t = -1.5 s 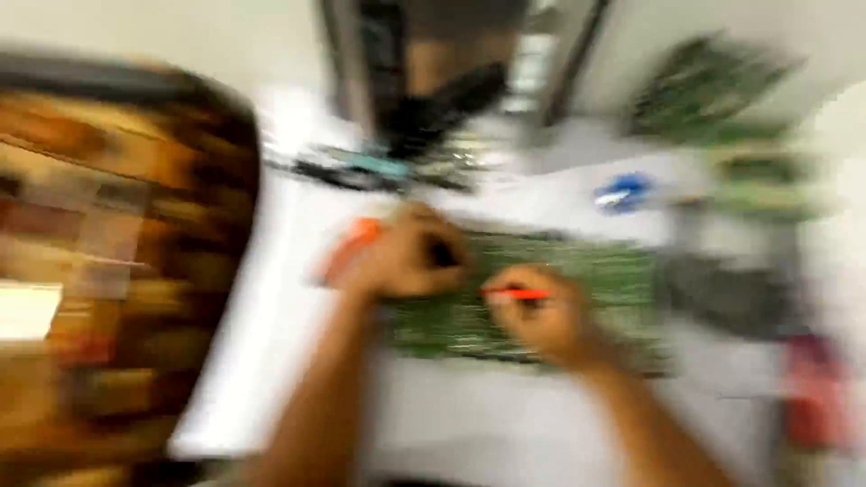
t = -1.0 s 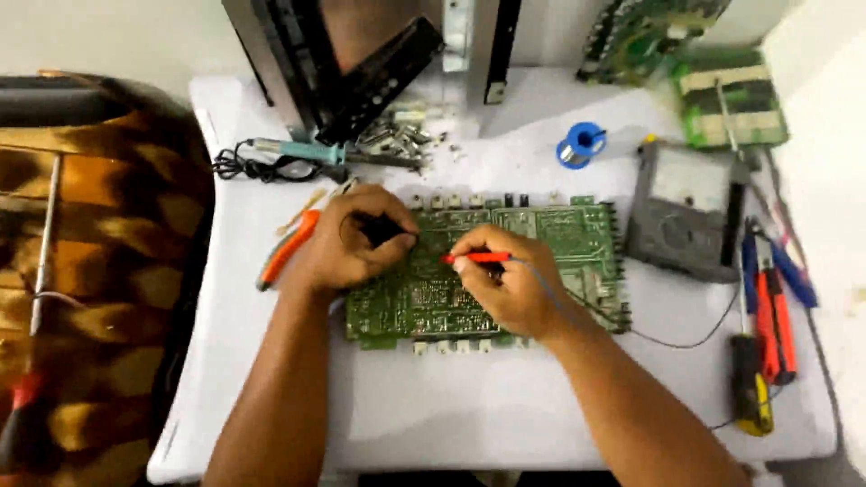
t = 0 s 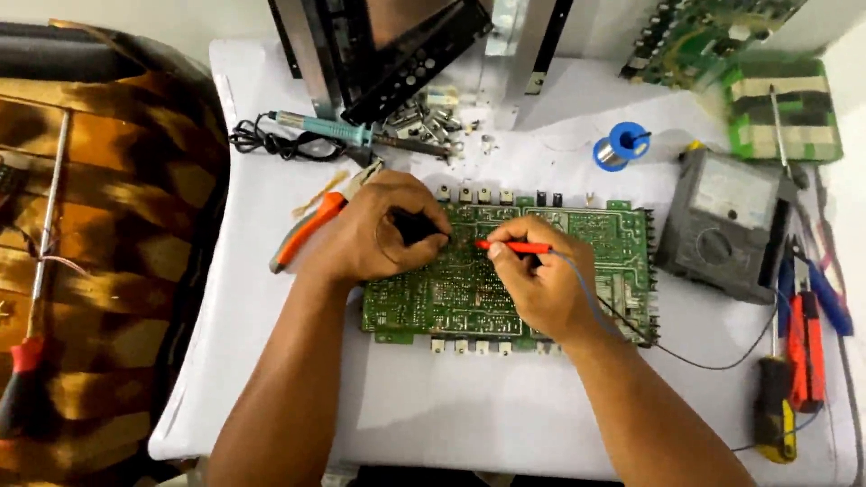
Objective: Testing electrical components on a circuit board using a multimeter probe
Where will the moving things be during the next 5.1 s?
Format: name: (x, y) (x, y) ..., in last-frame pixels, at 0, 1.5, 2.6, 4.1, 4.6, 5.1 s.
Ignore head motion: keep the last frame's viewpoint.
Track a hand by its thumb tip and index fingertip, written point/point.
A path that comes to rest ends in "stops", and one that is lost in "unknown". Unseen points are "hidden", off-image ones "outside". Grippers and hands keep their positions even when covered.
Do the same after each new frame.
left hand: (446, 244)/(450, 232) (444, 243)/(446, 229) (445, 240)/(448, 227) (445, 232)/(445, 219) stops

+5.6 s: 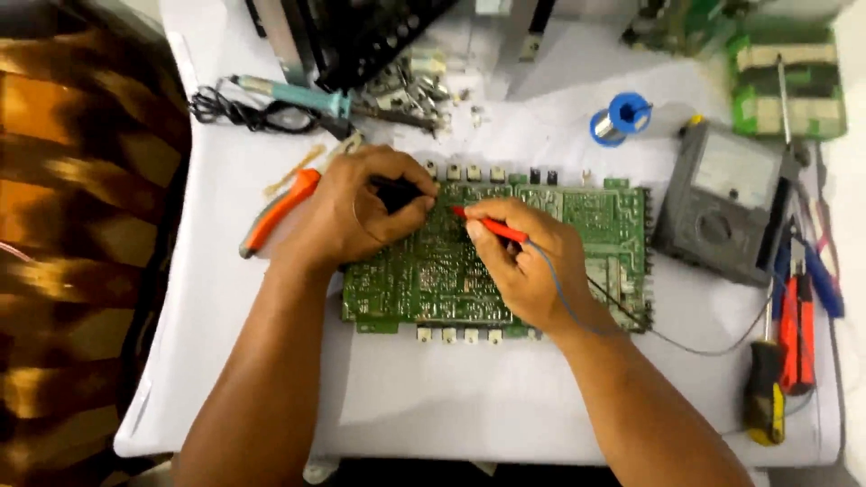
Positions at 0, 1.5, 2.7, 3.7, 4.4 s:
black multimeter probe: (398, 191) (381, 177) (383, 178) (387, 179) (399, 183)
left hand: (429, 209)/(432, 191) (411, 184)/(412, 175) (411, 189)/(415, 180) (418, 188)/(418, 177) (432, 194)/(433, 175)
right hand: (475, 221)/(468, 216) (484, 219)/(475, 207) (466, 224)/(456, 207) (477, 220)/(467, 206) (501, 207)/(486, 201)

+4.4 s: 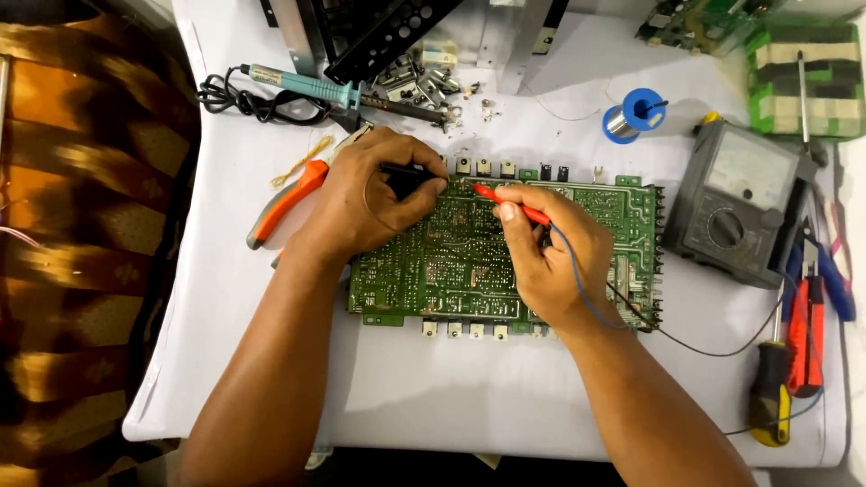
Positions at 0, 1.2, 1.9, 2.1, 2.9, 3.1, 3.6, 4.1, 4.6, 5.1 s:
red multimeter probe: (514, 206) (519, 204) (543, 194) (542, 200) (536, 201) (540, 202) (543, 202) (546, 202) (537, 200) (535, 207)
black multimeter probe: (409, 174) (412, 177) (425, 187) (431, 188) (432, 189) (432, 188) (435, 191) (435, 190) (434, 190) (420, 188)
left hand: (441, 186)/(442, 167) (447, 191)/(448, 175) (452, 193)/(457, 179) (458, 194)/(462, 177) (459, 191)/(465, 178) (458, 193)/(464, 179) (460, 196)/(466, 182) (462, 198)/(465, 183) (461, 197)/(467, 182) (448, 202)/(451, 187)
right hand: (511, 200)/(497, 194) (515, 199)/(503, 193) (539, 192)/(533, 180) (541, 197)/(530, 188) (535, 198)/(524, 191) (538, 198)/(526, 192) (543, 198)/(530, 193) (545, 197)/(535, 190) (536, 202)/(526, 193) (525, 201)/(520, 197)

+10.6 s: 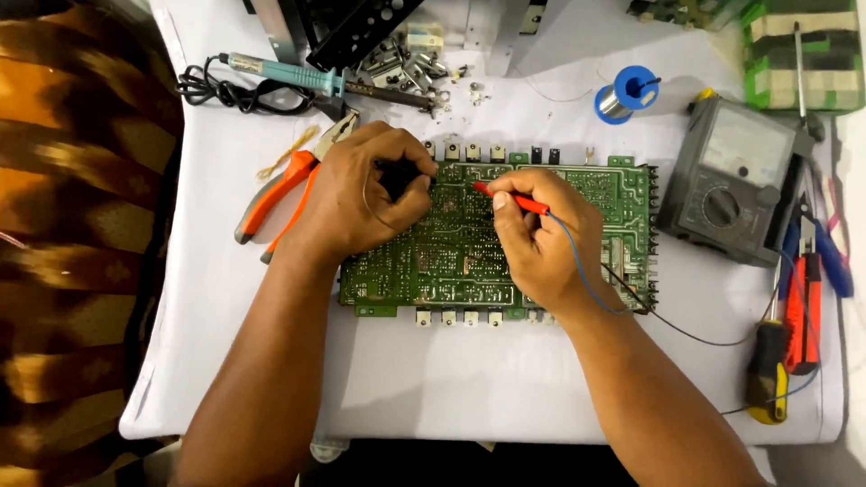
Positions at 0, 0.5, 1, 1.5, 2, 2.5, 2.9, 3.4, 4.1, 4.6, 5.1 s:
right hand: (505, 189)/(492, 188) (501, 194)/(493, 184) (499, 190)/(491, 184) (488, 191)/(486, 185) (487, 192)/(479, 182) (488, 192)/(484, 183) (488, 189)/(481, 182) (489, 194)/(481, 184) (488, 192)/(480, 182) (484, 196)/(476, 186) (494, 191)/(485, 185)

